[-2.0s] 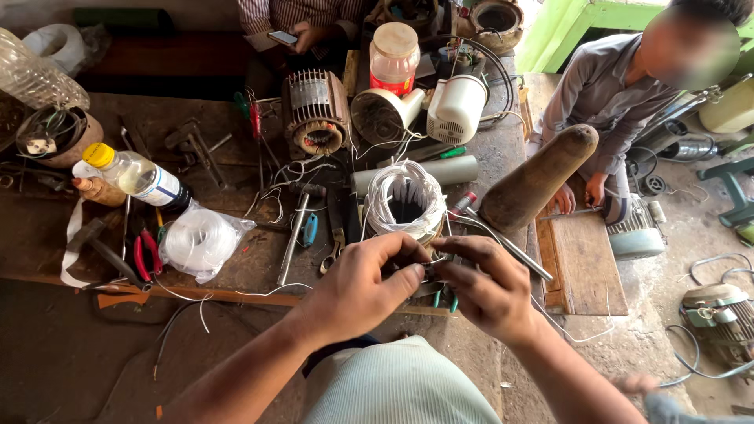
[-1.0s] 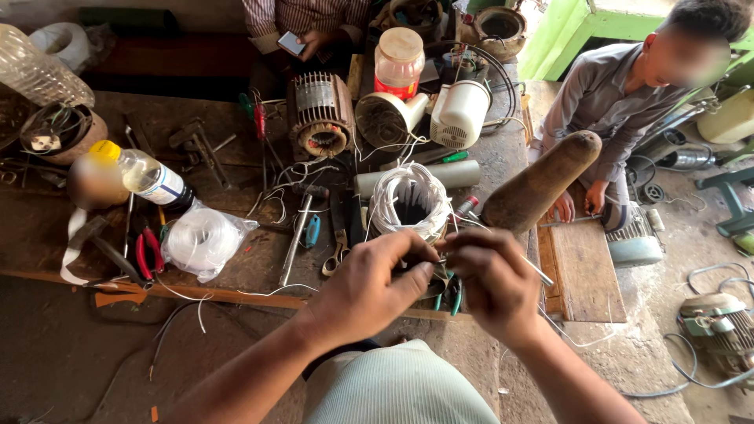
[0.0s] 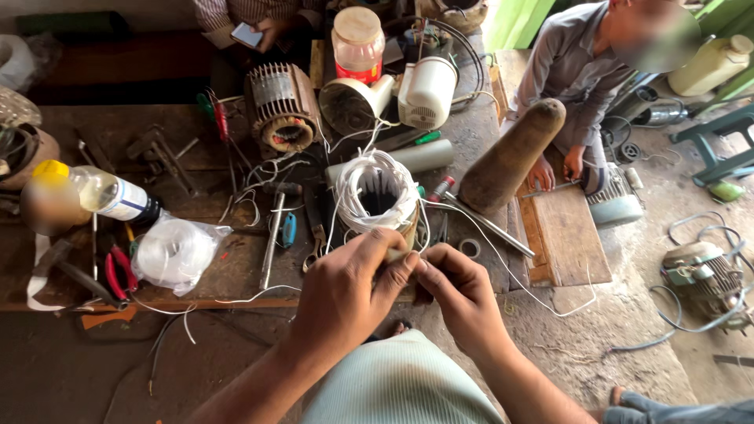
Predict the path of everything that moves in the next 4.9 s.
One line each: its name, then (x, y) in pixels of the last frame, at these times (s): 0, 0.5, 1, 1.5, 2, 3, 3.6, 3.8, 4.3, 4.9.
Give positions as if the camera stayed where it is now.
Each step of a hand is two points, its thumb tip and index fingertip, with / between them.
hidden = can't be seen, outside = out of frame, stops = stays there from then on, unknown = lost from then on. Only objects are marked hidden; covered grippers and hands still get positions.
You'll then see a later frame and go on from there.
black electrical tape roll: (470, 247) (470, 247) (470, 247) (470, 247) (415, 312) (416, 275) (410, 287) (431, 247) (414, 254) (412, 291)
white lead wire with black taped splice: (417, 256) (404, 263) (404, 245) (409, 260) (409, 260) (415, 263) (418, 251) (437, 254) (422, 257) (403, 260)
left hand: (411, 259)/(395, 247) (404, 297)/(393, 250) (375, 259)/(372, 249) (324, 295)/(322, 283) (377, 323)/(373, 294) (381, 278)/(381, 263) (386, 284)/(394, 265) (388, 279)/(390, 260) (391, 275)/(393, 258) (391, 269)/(381, 257)
right hand: (425, 270)/(417, 276) (449, 292)/(452, 246) (464, 240)/(440, 230) (469, 266)/(475, 246) (434, 337)/(425, 327) (427, 303)/(422, 293) (422, 341)/(429, 290) (446, 271)/(476, 251) (454, 305)/(476, 254) (439, 302)/(462, 290)

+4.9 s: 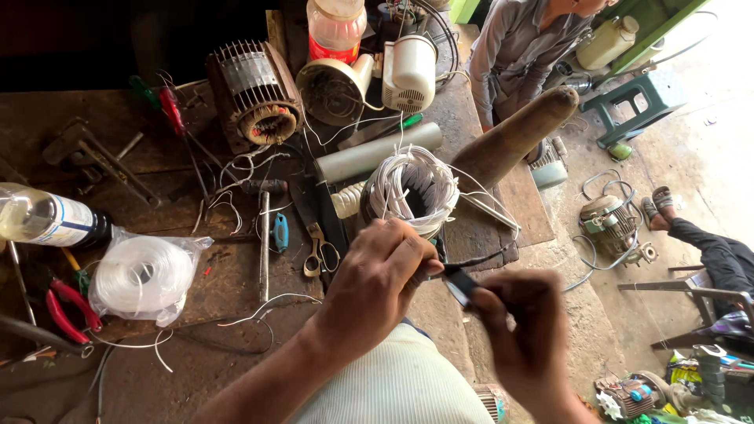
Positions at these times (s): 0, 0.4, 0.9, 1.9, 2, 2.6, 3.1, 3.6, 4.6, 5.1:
black electrical tape roll: (461, 286) (463, 249) (425, 234) (433, 236) (430, 233) (447, 221) (478, 267) (446, 230) (475, 256) (441, 246)
white lead wire with black taped splice: (474, 261) (491, 245) (462, 255) (462, 262) (459, 257) (467, 250) (464, 249) (462, 249) hidden hidden
left hand: (437, 268)/(427, 257) (436, 271)/(430, 257) (437, 258)/(418, 262) (442, 260)/(420, 251) (434, 254)/(417, 253) (450, 246)/(425, 239) (441, 263)/(435, 245) (449, 245)/(422, 245) (441, 264)/(431, 242) (443, 252)/(414, 246)
right hand: (481, 292)/(503, 278) (483, 290)/(503, 282) (461, 280)/(481, 261) (450, 278)/(465, 264) (449, 277)/(468, 265) (497, 280)/(515, 261) (527, 284)/(528, 256) (439, 265)/(452, 258) (524, 251)/(519, 237) (442, 276)/(452, 263)

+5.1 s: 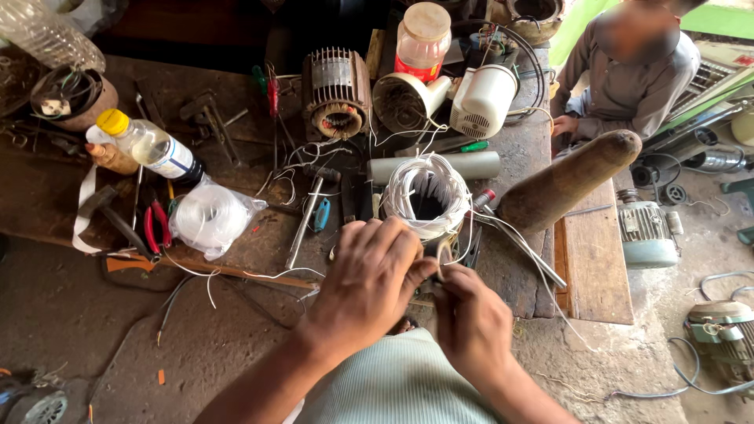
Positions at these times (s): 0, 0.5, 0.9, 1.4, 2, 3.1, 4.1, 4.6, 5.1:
black electrical tape roll: (441, 258) (419, 240) (455, 275) (433, 257) (424, 247) (449, 289) (566, 250) (455, 279) (443, 268)
white lead wire with black taped splice: hidden (439, 274) (436, 274) (433, 274) (429, 274) hidden (461, 239) (467, 245) (468, 251)
left hand: (439, 263)/(414, 250) (430, 257)/(410, 259) (429, 285)/(425, 265) (421, 266)/(405, 258) (418, 268)/(400, 272) (451, 268)/(443, 266) (418, 259)/(415, 238) (408, 259)/(410, 246) (419, 264)/(423, 245)
right hand: (440, 292)/(451, 281) (450, 286)/(462, 275) (505, 282)/(506, 258) (446, 280)/(448, 274) (442, 298)/(444, 258) (463, 303)/(448, 284) (614, 257)/(565, 233) (474, 297)/(454, 284) (446, 288)/(444, 274)

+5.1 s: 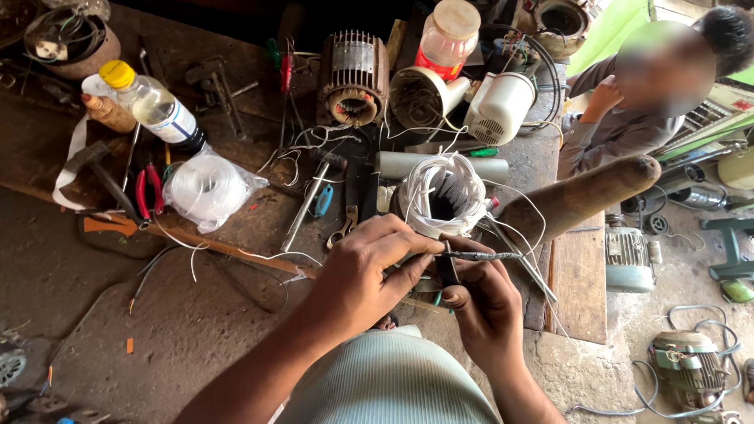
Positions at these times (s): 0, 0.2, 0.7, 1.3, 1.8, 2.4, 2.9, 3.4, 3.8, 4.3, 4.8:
black electrical tape roll: (447, 270) (462, 284) (454, 228) (448, 229) (464, 229) (463, 282) (440, 229) (456, 228) (447, 289) (434, 220) (465, 239)
white lead wire with black taped splice: (477, 256) (485, 256) (470, 253) (479, 255) (478, 253) (483, 256) (472, 256) (468, 261) (464, 265) (469, 254) (481, 251)
left hand: (428, 263)/(435, 244) (429, 270)/(438, 249) (421, 263)/(431, 242) (445, 246)/(430, 236) (441, 271)/(436, 248) (436, 264)/(441, 236) (443, 249)/(428, 245) (447, 257)/(424, 249) (440, 263)/(424, 250) (448, 244)/(424, 241) (442, 277)/(440, 250)
right hand: (448, 290)/(446, 275) (471, 324)/(468, 291) (460, 273)/(492, 237) (468, 291)/(487, 285) (503, 292)/(512, 253) (497, 297)/(509, 272) (444, 290)/(457, 275) (472, 290)/(485, 261) (465, 301)/(483, 286) (464, 301)/(479, 287) (502, 292)/(515, 258)

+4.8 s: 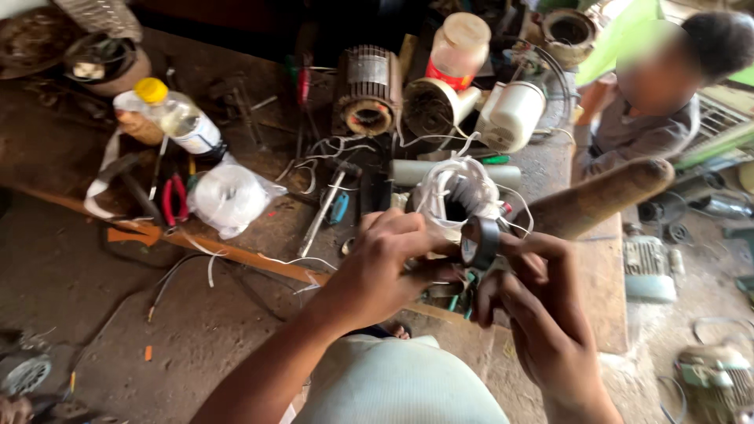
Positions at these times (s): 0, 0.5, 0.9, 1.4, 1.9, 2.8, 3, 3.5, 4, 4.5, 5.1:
black electrical tape roll: (478, 241) (503, 256) (479, 208) (532, 260) (449, 245) (484, 276) (469, 238) (483, 266) (465, 254) (432, 228) (458, 226)
white lead wire with black taped splice: (496, 252) (509, 249) (496, 251) (481, 253) (466, 255) hidden hidden hidden hidden (465, 254) hidden
left hand: (456, 278)/(454, 252) (486, 251)/(466, 233) (486, 253)/(472, 227) (480, 269)/(473, 247) (452, 253)/(435, 244) (453, 268)/(448, 253) (458, 268)/(438, 257) (447, 265)/(446, 248) (448, 255)/(435, 248) (443, 246)/(423, 258) (447, 259)/(433, 250)
right hand: (517, 293)/(529, 259) (513, 259)/(529, 243) (525, 252)/(522, 228) (567, 261)/(548, 250) (458, 283)/(469, 272) (532, 293)/(538, 274) (489, 284)/(494, 257) (526, 279)/(531, 256) (465, 283)/(478, 268) (480, 266)/(491, 254) (499, 255)/(501, 236)

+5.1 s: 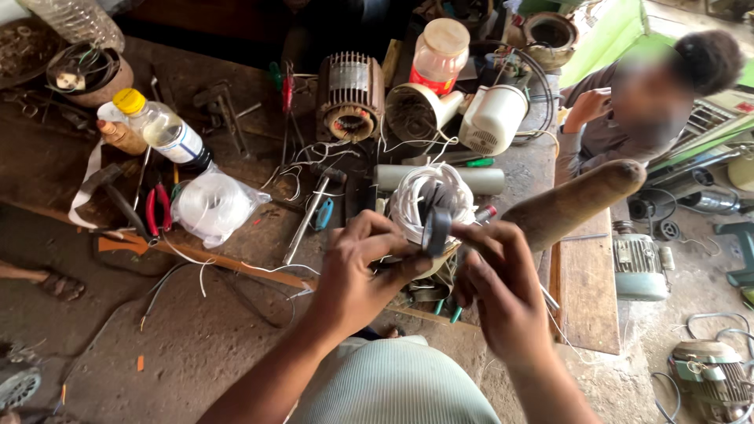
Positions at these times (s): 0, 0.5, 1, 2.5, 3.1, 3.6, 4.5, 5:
black electrical tape roll: (436, 231) (448, 268) (426, 244) (439, 355) (492, 286) (492, 286) hidden hidden
white lead wire with black taped splice: hidden hidden hidden hidden (404, 277) (506, 279) (547, 254) (501, 205)
left hand: (425, 264)/(412, 256) (419, 265)/(411, 256) (420, 266)/(410, 267) (426, 285)/(411, 261) (362, 281)/(363, 249) (436, 271)/(457, 255) (440, 263)/(461, 244) (453, 218)/(465, 172)
right hand: (477, 259)/(479, 240) (481, 240)/(482, 244) (436, 279)/(433, 243) (441, 370)/(421, 346) (459, 310)/(452, 301) (545, 281)/(524, 272) (509, 272)/(561, 239) (487, 234)/(507, 206)

